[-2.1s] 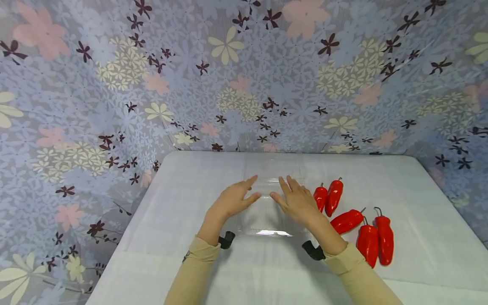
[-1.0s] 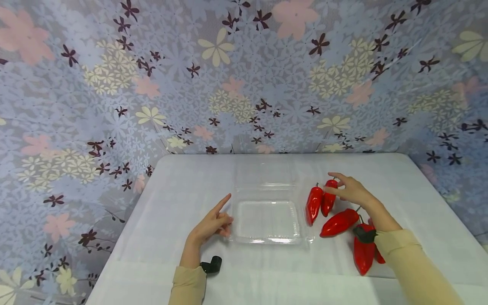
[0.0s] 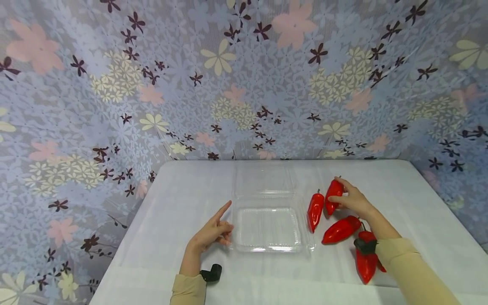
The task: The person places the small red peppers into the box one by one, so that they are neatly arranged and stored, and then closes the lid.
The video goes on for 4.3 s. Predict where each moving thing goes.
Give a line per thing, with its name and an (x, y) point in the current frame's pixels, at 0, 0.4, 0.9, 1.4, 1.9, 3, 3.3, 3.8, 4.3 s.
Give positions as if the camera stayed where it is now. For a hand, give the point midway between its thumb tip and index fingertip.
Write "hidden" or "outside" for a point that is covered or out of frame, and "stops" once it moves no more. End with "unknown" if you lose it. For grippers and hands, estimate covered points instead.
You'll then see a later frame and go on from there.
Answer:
red pepper: (333, 197) (336, 169) (298, 170) (270, 205) (271, 234) (270, 242) stops
right hand: (337, 187) (342, 159) (305, 161) (272, 196) (270, 229) (271, 210) (298, 171) (318, 192) (316, 200)

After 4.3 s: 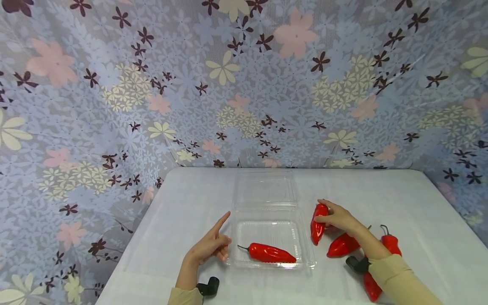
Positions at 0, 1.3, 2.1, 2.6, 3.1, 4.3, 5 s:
red pepper: (319, 223) (314, 185) (278, 219) (278, 236) (279, 241) (281, 238) (281, 238)
right hand: (322, 210) (319, 171) (274, 209) (272, 232) (273, 240) (279, 209) (333, 179)

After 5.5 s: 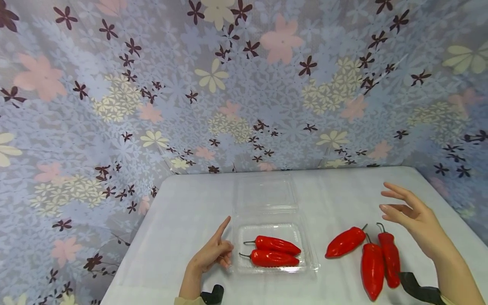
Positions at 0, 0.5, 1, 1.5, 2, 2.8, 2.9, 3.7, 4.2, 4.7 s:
red pepper: (390, 258) (390, 258) (390, 257) (388, 252) (390, 240) (328, 196) (318, 197) (275, 235) (276, 243) (276, 245)
right hand: (387, 195) (400, 225) (392, 239) (386, 235) (395, 223) (335, 184) (324, 184) (272, 225) (272, 237) (272, 243)

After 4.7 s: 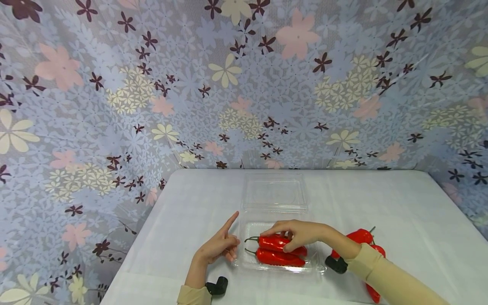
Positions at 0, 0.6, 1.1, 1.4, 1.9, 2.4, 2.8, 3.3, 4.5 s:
right hand: (278, 242) (278, 234) (293, 201) (317, 185) (367, 184) (397, 207) (401, 227) (382, 248) (375, 250)

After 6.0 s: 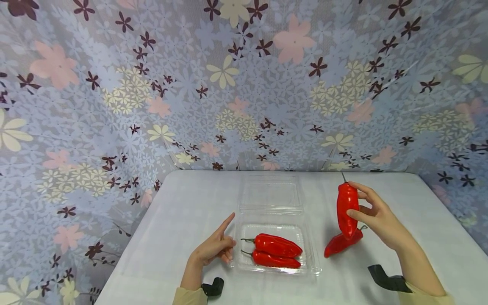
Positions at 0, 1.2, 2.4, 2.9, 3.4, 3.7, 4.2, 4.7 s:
red pepper: (348, 210) (294, 209) (280, 228) (281, 229) (283, 232) (280, 231) stops
right hand: (352, 196) (295, 201) (278, 225) (278, 226) (279, 227) (278, 224) (300, 195) (350, 202)

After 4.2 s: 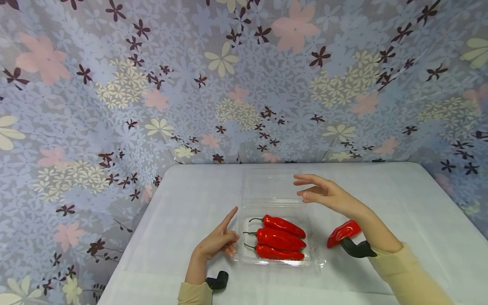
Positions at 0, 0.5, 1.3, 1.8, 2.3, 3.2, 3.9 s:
red pepper: (345, 232) (345, 232) (343, 232) (340, 233) (350, 209) (294, 201) (282, 223)
right hand: (305, 187) (354, 193) (354, 220) (341, 218) (353, 194) (295, 189) (278, 215)

